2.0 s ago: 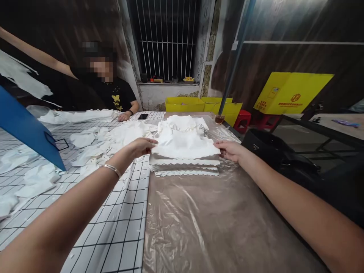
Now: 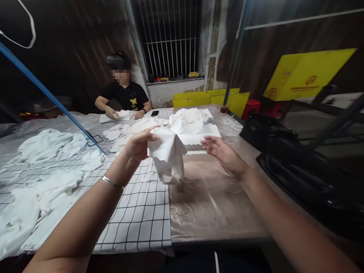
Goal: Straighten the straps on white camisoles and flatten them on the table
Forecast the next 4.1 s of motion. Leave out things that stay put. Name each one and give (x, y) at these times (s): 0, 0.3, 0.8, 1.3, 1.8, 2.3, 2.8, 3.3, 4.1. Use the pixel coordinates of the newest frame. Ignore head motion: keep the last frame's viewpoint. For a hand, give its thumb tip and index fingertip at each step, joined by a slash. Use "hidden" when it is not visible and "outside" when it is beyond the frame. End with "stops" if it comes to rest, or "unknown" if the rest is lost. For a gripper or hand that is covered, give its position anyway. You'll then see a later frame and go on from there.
white camisole: (168, 154) (216, 184) (223, 173) (226, 182) (221, 186) (206, 156) (219, 175) (221, 172) (216, 174)
left hand: (159, 135)/(163, 132) (180, 150)/(180, 141) (222, 158)/(213, 158) (199, 164)/(193, 161) (195, 194)/(197, 194) (167, 118)/(167, 119) (228, 154)/(227, 151) (199, 187)/(194, 183) (195, 193)/(200, 198)
right hand: (206, 147)/(204, 139) (212, 153)/(207, 150) (232, 163)/(229, 152) (244, 162)/(251, 155) (260, 202)/(264, 204) (263, 174)/(269, 177) (234, 211)/(233, 208) (197, 171)/(199, 171) (187, 176)/(191, 172)

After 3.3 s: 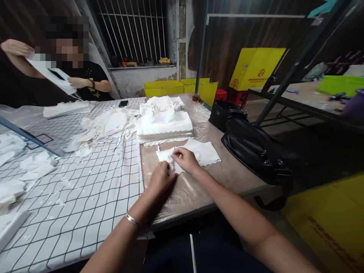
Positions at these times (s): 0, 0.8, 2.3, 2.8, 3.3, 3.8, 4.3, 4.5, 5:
white camisole: (192, 155) (189, 158) (180, 162) (180, 160) (177, 157) (176, 142) (188, 147) (190, 178) (195, 192)
left hand: (174, 172)/(170, 170) (172, 178)/(177, 182) (161, 157)/(159, 159) (174, 173)/(171, 168) (162, 141)/(166, 142) (133, 124)/(130, 126) (149, 167)/(146, 172) (153, 203)/(155, 205) (161, 220)/(162, 209)
right hand: (171, 157)/(173, 158) (161, 164)/(165, 159) (187, 146)/(190, 143) (188, 153)/(188, 143) (184, 163)/(186, 153) (211, 130)/(216, 127) (229, 149)/(228, 147) (231, 185)/(230, 182) (244, 197)/(231, 182)

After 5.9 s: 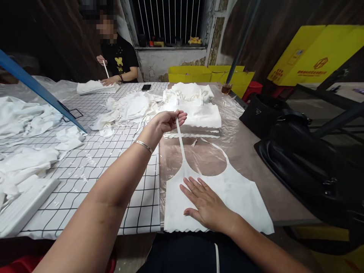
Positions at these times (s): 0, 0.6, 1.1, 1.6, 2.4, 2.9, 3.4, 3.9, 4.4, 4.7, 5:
white camisole: (216, 200) (217, 211) (214, 203) (211, 207) (211, 206) (209, 202) (206, 195) (198, 200) (204, 200) (210, 202) (206, 204)
left hand: (179, 114)/(182, 112) (196, 146)/(212, 142) (193, 181)/(188, 179) (195, 190)/(192, 191) (197, 205)/(195, 195) (209, 255)/(209, 215) (197, 212)/(198, 196) (217, 152)/(220, 154) (217, 145)/(213, 142) (243, 177)/(247, 173) (239, 169)/(240, 172)
right hand: (182, 213)/(179, 187) (209, 153)/(202, 154) (216, 145)/(224, 145) (198, 183)/(203, 186) (192, 184)/(195, 182) (179, 146)/(179, 147) (221, 151)/(220, 156) (219, 206)/(215, 186) (225, 192)/(218, 182) (243, 172)/(234, 177) (254, 192)/(246, 197)

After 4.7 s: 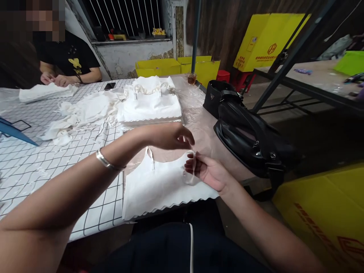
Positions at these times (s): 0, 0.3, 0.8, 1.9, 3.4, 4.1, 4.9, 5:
white camisole: (166, 184) (166, 188) (167, 185) (168, 185) (165, 185) (166, 186) (137, 73) (146, 101)
left hand: (190, 156)/(197, 152) (197, 150)/(200, 153) (192, 144)/(193, 144) (191, 169)/(187, 172) (202, 218)/(203, 189) (131, 197)/(125, 206) (103, 82)/(102, 75) (121, 110)/(120, 105)
right hand: (195, 152)/(188, 158) (196, 166)/(195, 172) (204, 198)/(204, 202) (191, 164)/(195, 165) (176, 133)/(178, 130) (205, 178)/(213, 182) (178, 76)/(181, 70) (176, 100)/(180, 95)

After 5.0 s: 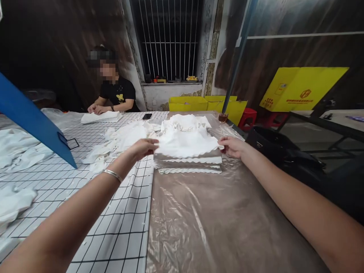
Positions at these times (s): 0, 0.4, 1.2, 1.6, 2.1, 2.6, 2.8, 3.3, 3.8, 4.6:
white camisole: hidden hidden hidden (129, 130) (111, 189) outside (194, 267) (216, 271) (212, 249) (228, 265)
left hand: (159, 147)/(159, 141) (161, 153)/(159, 146) (140, 138)/(137, 140) (114, 115)/(115, 116) (120, 132)/(123, 133) (149, 241)/(151, 235) (151, 235)/(154, 230) outside (195, 217)/(199, 214) (216, 248)/(214, 233)
right hand: (216, 143)/(221, 139) (214, 152)/(222, 147) (212, 142)/(215, 133) unknown

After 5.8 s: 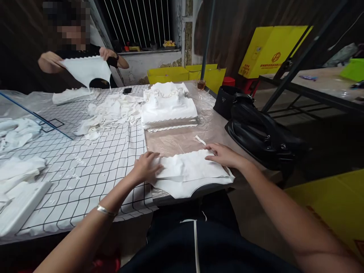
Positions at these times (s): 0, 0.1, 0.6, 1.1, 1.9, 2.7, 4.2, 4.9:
white camisole: (191, 172) (190, 172) (185, 154) (198, 138) (177, 140) (188, 150) (189, 155) (194, 156)
left hand: (160, 164)/(159, 157) (160, 163)/(159, 158) (161, 157)/(156, 151) (150, 147)/(138, 152) (217, 117)/(213, 119) (172, 171)/(171, 164) (160, 133)/(163, 132) (177, 146)/(176, 144)
right hand: (207, 156)/(204, 150) (203, 154)/(199, 148) (214, 129)/(218, 126) (244, 109)/(249, 105) (154, 171)/(156, 167) (216, 152)/(222, 155) (220, 166)/(222, 161) (220, 150)/(219, 148)

